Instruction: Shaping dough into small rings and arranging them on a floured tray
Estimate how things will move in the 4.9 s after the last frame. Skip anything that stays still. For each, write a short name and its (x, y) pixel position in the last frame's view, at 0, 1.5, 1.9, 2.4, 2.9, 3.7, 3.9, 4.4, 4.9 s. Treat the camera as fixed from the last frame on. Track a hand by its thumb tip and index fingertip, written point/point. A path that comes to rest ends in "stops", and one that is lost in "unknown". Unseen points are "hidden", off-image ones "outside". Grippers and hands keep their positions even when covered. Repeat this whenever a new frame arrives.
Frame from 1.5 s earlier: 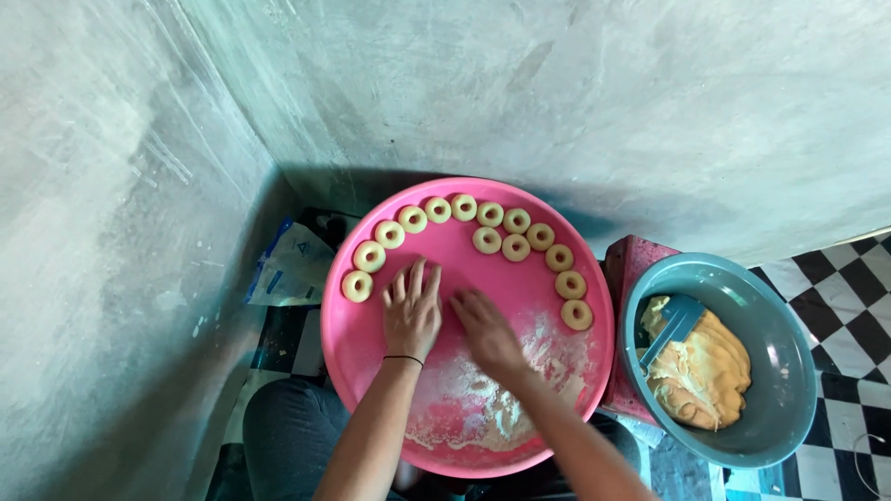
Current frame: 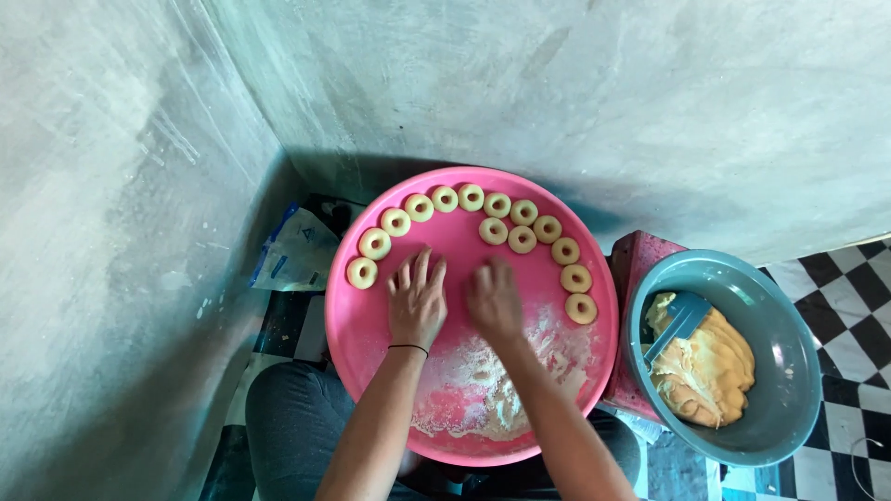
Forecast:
right hand: (467, 284)/(477, 273) (473, 307)/(481, 290) (466, 327)/(471, 312) (482, 300)/(491, 285) (486, 281)/(493, 268) (477, 317)/(475, 308) (467, 279)/(469, 266) (454, 300)/(452, 276) (463, 313)/(453, 287)

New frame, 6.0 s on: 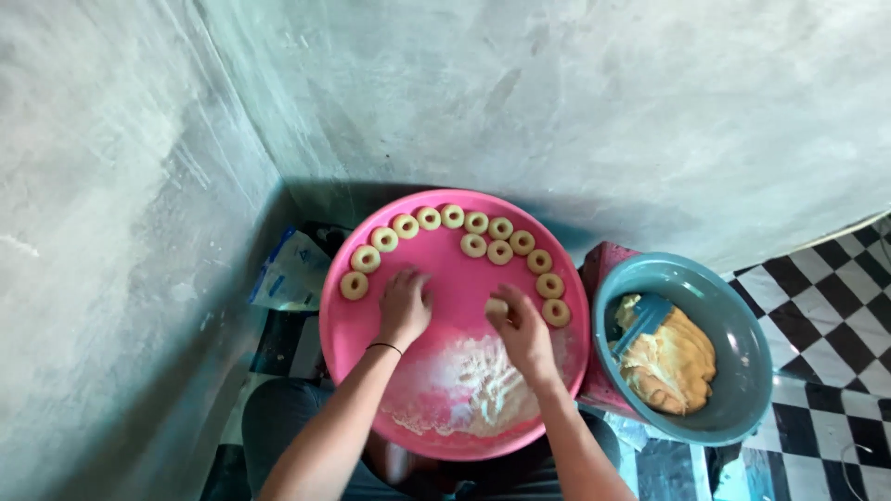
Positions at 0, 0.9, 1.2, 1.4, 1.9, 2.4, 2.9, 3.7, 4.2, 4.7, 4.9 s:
small pale dough ball: (497, 308) (479, 366) (472, 368) (475, 371) (435, 356) hidden hidden hidden (457, 371) (465, 381) (464, 383)
left hand: (430, 294)/(430, 278) (476, 371)/(484, 358) (484, 377)/(486, 363) (485, 378)/(486, 362) (443, 356)/(451, 344) (462, 366)/(456, 371) (394, 341)/(441, 308) (454, 351)/(489, 341) (449, 358)/(463, 333) (468, 390)/(467, 369) (468, 394)/(465, 377)
right hand: (491, 315)/(507, 283) (485, 391)/(490, 353) (494, 388)/(491, 364) (492, 405)/(491, 363) (608, 369)/(608, 346) (591, 383)/(588, 347) (382, 451)/(404, 365) (444, 395)/(459, 340) (474, 397)/(481, 349) (458, 422)/(477, 354) (471, 403)/(475, 374)

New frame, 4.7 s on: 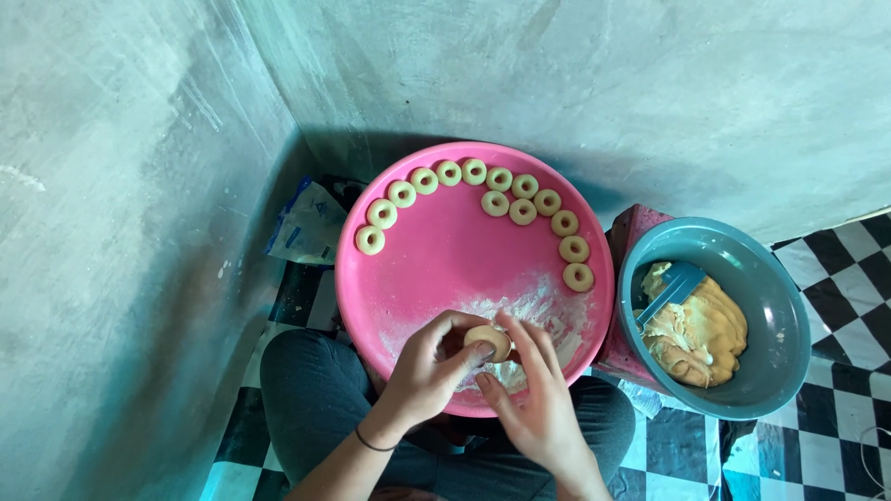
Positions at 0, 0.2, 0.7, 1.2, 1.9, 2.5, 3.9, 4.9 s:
small pale dough ball: (486, 342) (485, 344) (479, 355) (470, 342) (482, 344) (467, 345) (488, 339) (486, 367)
left hand: (489, 351)/(489, 331) (489, 355)/(486, 338) (448, 338)/(455, 314) (462, 341)/(471, 327) (480, 353)/(482, 335) (464, 355)/(471, 330) (477, 348)/(488, 320) (457, 312)/(470, 299)
right hand: (478, 382)/(499, 316) (491, 364)/(496, 336) (505, 381)/(499, 353) (484, 372)/(487, 339) (481, 367)/(487, 329) (479, 361)/(475, 339) (487, 360)/(497, 317) (501, 364)/(510, 322)

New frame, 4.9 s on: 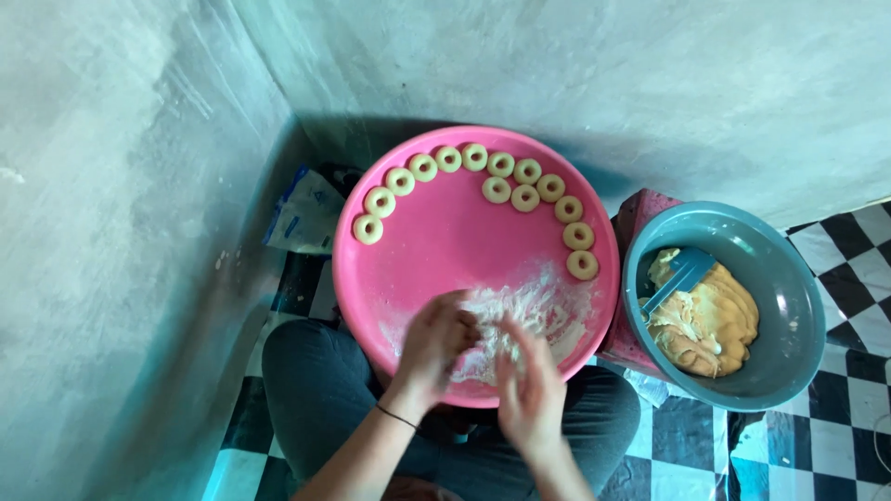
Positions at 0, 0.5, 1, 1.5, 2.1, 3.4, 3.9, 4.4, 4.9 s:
small pale dough ball: (484, 361) (483, 376) (458, 409) (466, 396) (476, 382) (475, 389) (480, 380) (456, 393) (451, 399)
left hand: (454, 305)/(467, 291) (475, 338)/(512, 323) (450, 325)/(492, 300) (453, 322)/(507, 313) (446, 335)/(478, 298) (462, 332)/(503, 310) (460, 321)/(496, 295) (426, 297)/(476, 268) (447, 309)/(493, 292)
right hand: (499, 357)/(507, 315) (486, 346)/(495, 270) (441, 444)/(454, 342) (467, 359)/(518, 287) (448, 399)/(503, 310) (418, 418)/(515, 330) (449, 385)/(522, 318) (432, 412)/(471, 346) (426, 422)/(441, 360)

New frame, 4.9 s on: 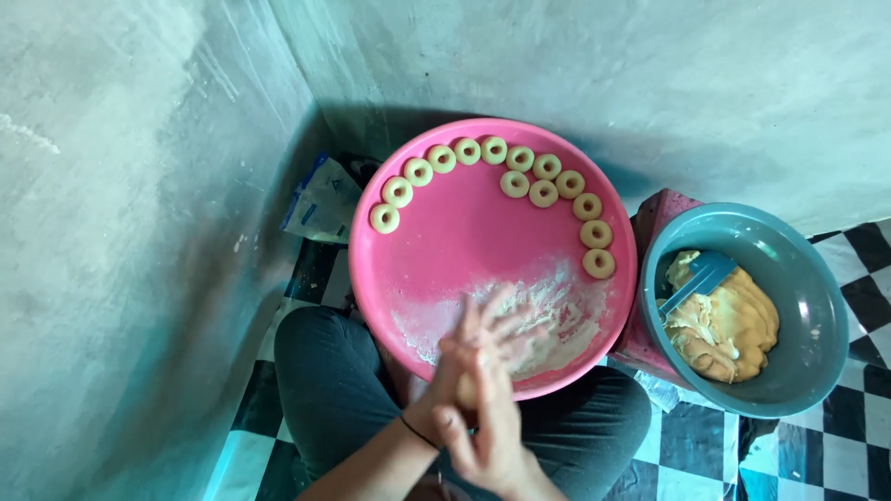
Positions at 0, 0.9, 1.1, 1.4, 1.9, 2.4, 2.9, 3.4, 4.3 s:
small pale dough ball: (466, 390) (466, 393) (485, 370) (488, 363) (478, 363) (472, 349) (477, 354) stops
left hand: (466, 300)/(511, 287) (456, 303)/(512, 296) (462, 328)/(512, 318) (469, 318)/(516, 306) (460, 301)/(508, 288) (443, 280)/(506, 271) (444, 284)/(511, 268) (447, 289)/(517, 274) (446, 289)/(512, 276)
right hand: (441, 410)/(459, 350) (439, 408)/(465, 343) (467, 373)/(504, 308) (470, 365)/(511, 304) (455, 379)/(484, 313) (529, 396)/(575, 347) (483, 406)/(515, 349) (458, 418)/(470, 365) (462, 413)/(465, 357)

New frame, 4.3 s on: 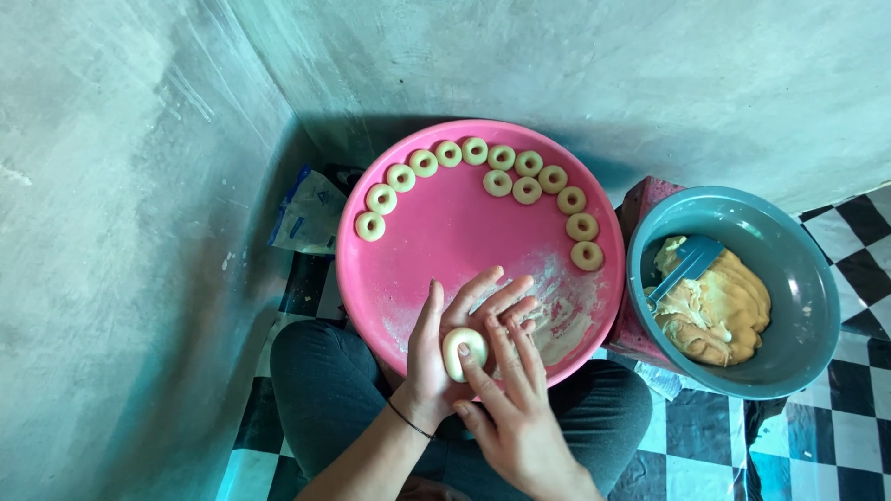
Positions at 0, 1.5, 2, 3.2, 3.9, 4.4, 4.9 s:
small pale dough ball: (464, 354) (504, 344) (506, 349) (504, 344) (502, 351) (498, 340) (443, 353)
left hand: (433, 286)/(498, 269) (490, 355)/(500, 337) (501, 360)/(502, 334) (504, 362)/(509, 330) (478, 358)/(486, 337) (488, 351)/(496, 329) (431, 296)/(456, 296)
right hand: (458, 409)/(457, 353) (537, 352)/(521, 317) (517, 370)/(509, 340) (503, 396)/(528, 337) (550, 370)/(537, 354) (537, 361)/(551, 316) (503, 345)/(504, 307)

